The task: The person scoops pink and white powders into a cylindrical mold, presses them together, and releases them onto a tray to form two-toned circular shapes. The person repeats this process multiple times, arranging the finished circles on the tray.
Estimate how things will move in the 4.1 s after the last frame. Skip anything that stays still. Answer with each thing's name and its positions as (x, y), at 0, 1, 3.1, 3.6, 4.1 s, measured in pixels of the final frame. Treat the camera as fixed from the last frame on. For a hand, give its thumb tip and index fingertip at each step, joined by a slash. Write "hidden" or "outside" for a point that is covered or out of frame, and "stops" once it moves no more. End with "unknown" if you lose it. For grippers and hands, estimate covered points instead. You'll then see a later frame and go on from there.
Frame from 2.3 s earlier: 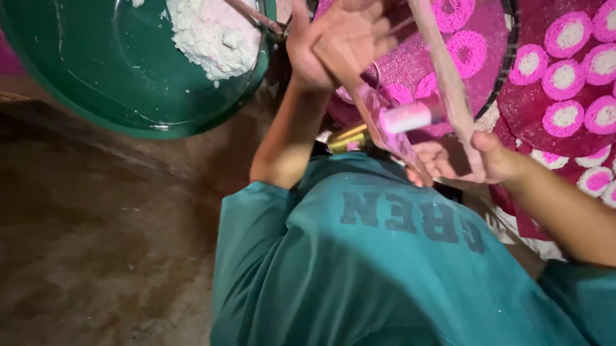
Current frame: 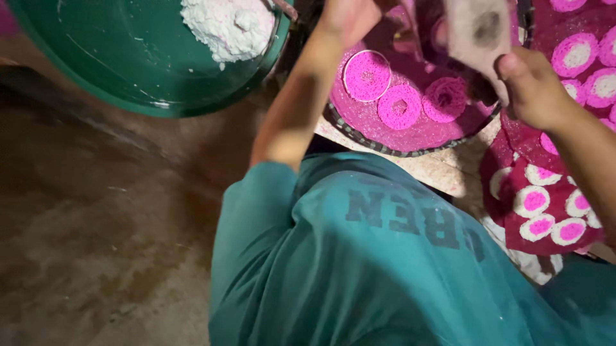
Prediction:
wooden hand press with brass cylinder: (452, 38) (569, 98) (475, 34) (451, 34) (545, 32)
thin white ring mold: (367, 76) hidden (426, 56) (426, 56) (425, 51)
right hand: (509, 57)/(482, 73) (593, 164)/(536, 129) (513, 49)/(512, 89) (485, 53)/(482, 92) (586, 50)/(535, 70)

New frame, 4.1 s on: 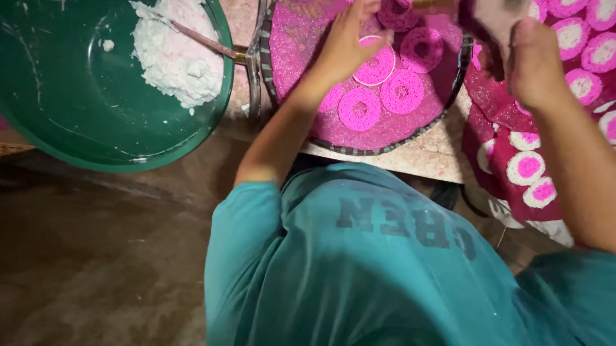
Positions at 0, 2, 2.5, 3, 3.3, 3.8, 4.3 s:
wooden hand press with brass cylinder: (486, 14) (351, 20) (335, 18) (381, 1) outside (487, 32) (503, 48)
thin white ring mold: (372, 61) (319, 52) (319, 52) (319, 52) (326, 46) (326, 8) outside
left hand: (385, 37)/(372, 2) outside unknown
right hand: (529, 26)/(489, 50) (384, 24)/(409, 47) (366, 21)/(383, 41) (415, 2)/(422, 18) (464, 22)/(434, 39) (507, 75)/(466, 83) (503, 103)/(473, 103)

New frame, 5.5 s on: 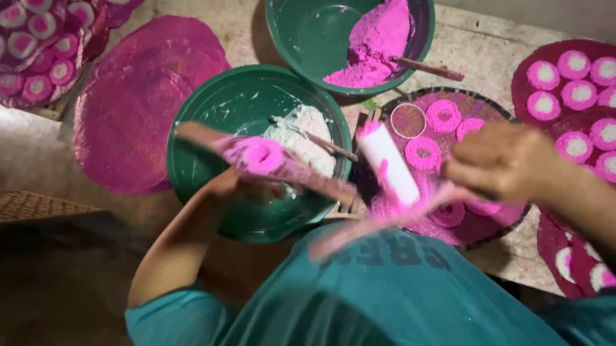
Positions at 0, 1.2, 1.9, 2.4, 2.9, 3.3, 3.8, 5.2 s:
wooden hand press with brass cylinder: (308, 178) (333, 102) (297, 116) (248, 93) (249, 98) (254, 101) (288, 130) (268, 93)
pink-coated spatula: (424, 67) (357, 108) (328, 133) (306, 141) (310, 140) (333, 119) (319, 136) (321, 133)
left hand: (295, 204)/(313, 205) (340, 121)/(343, 90) (299, 120)/(293, 95) (252, 97)/(239, 72) (258, 98)/(241, 72) (261, 92)/(230, 50) (304, 142)/(299, 115) (274, 94)/(247, 56)
right hand: (439, 191)/(452, 170) (403, 120)/(379, 103) (371, 140)/(348, 120) (337, 153)/(321, 131) (341, 153)/(328, 135) (362, 133)/(350, 117) (351, 144)/(337, 131) (345, 148)/(333, 129)

